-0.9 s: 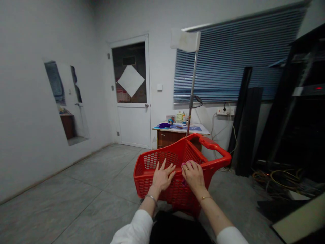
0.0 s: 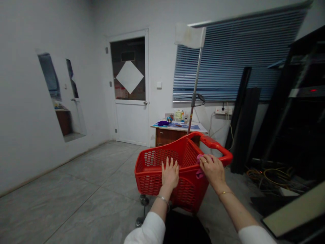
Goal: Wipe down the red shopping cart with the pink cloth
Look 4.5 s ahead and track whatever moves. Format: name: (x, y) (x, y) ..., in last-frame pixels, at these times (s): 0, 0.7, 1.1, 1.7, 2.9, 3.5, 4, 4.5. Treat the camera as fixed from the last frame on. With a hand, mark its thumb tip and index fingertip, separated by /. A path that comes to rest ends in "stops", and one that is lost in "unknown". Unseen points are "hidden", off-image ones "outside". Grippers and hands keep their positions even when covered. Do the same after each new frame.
pink cloth: (201, 165) (200, 166) (198, 165) (205, 164) (197, 169) (192, 170) (212, 164) (191, 171)
right hand: (202, 161)/(202, 158) (203, 159)/(203, 156) (199, 160)/(198, 158) (207, 157)/(207, 156) (197, 161)/(197, 160) (192, 163)/(191, 161) (215, 155)/(215, 154) (191, 164)/(190, 161)

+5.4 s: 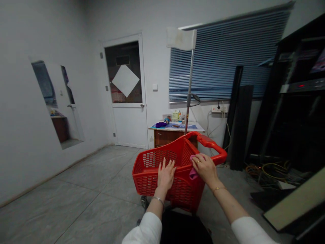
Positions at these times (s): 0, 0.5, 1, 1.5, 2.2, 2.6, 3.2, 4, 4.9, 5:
pink cloth: (194, 168) (195, 167) (211, 163) (191, 171) (185, 169) (206, 163) (187, 170) (187, 172) (185, 172) (191, 171)
right hand: (195, 160)/(193, 158) (194, 162)/(191, 159) (211, 154)/(210, 152) (190, 164)/(188, 160) (185, 165)/(183, 162) (208, 154)/(208, 153) (184, 166)/(181, 162) (185, 166)/(182, 162) (184, 167)/(181, 162) (192, 163)/(189, 159)

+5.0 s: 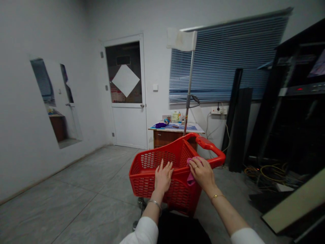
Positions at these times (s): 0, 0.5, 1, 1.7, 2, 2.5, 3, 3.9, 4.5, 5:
pink cloth: (191, 172) (191, 169) (207, 166) (193, 173) (209, 165) (189, 174) (200, 167) (197, 168) (213, 164) (184, 174)
right hand: (192, 165)/(189, 160) (190, 165)/(188, 161) (208, 158)/(207, 154) (194, 164)/(191, 161) (213, 155)/(212, 152) (188, 168)/(185, 163) (200, 159)/(199, 157) (196, 160)/(195, 159) (213, 154)/(213, 152) (182, 168)/(180, 164)

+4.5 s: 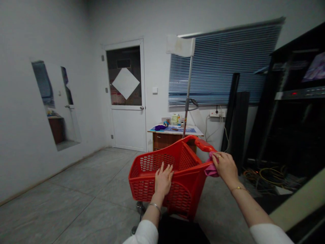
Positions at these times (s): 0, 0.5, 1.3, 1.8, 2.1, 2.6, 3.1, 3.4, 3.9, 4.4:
pink cloth: (211, 167) (183, 177) (187, 175) (206, 170) (193, 173) (208, 168) (184, 177) (209, 168) (186, 175) (206, 167)
right hand: (212, 156)/(212, 154) (180, 170)/(178, 167) (186, 170)/(183, 165) (207, 160)/(206, 156) (192, 166)/(191, 162) (211, 158)/(211, 156) (182, 172)/(178, 167) (211, 158)/(210, 155) (184, 173)/(181, 167) (207, 159)/(206, 157)

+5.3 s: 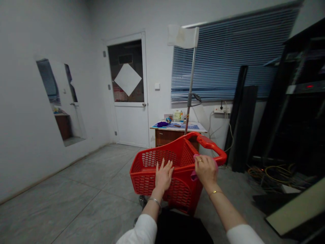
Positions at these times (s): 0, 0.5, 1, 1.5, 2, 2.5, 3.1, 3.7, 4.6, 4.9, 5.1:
pink cloth: (197, 169) (203, 169) (189, 170) (210, 168) (189, 169) (212, 165) (195, 171) (192, 170) (190, 171) (212, 169) (214, 168)
right hand: (197, 160)/(196, 159) (204, 157)/(202, 155) (188, 163)/(186, 162) (210, 154)/(209, 154) (188, 164)/(188, 162) (215, 152)/(218, 152) (195, 161)/(194, 160) (190, 162)/(189, 163) (188, 164)/(187, 164) (209, 156)/(209, 156) (214, 154)/(215, 155)

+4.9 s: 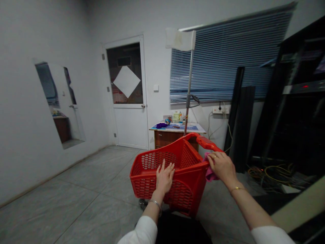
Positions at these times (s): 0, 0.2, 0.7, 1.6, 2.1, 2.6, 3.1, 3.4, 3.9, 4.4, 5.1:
red shopping cart: (173, 174) (173, 172) (172, 174) (172, 170) (176, 167) (176, 168) stops
pink cloth: (210, 169) (212, 169) (189, 180) (195, 183) (209, 168) (206, 168) (187, 173) (189, 173) (188, 170) (197, 173) (190, 168)
left hand: (173, 171)/(175, 164) (173, 171)/(174, 165) (167, 170)/(170, 165) (168, 159)/(169, 154) (207, 172)/(200, 158) (185, 179)/(187, 165) (175, 164)/(174, 159) stops
right hand: (207, 157)/(207, 156) (212, 155)/(213, 155) (184, 164)/(185, 165) (188, 164)/(187, 164) (202, 154)/(200, 152) (194, 154)/(194, 155) (181, 167)/(182, 159) (186, 162)/(183, 156) (188, 163)/(186, 156) (195, 164)/(191, 156) (190, 164)/(189, 154)

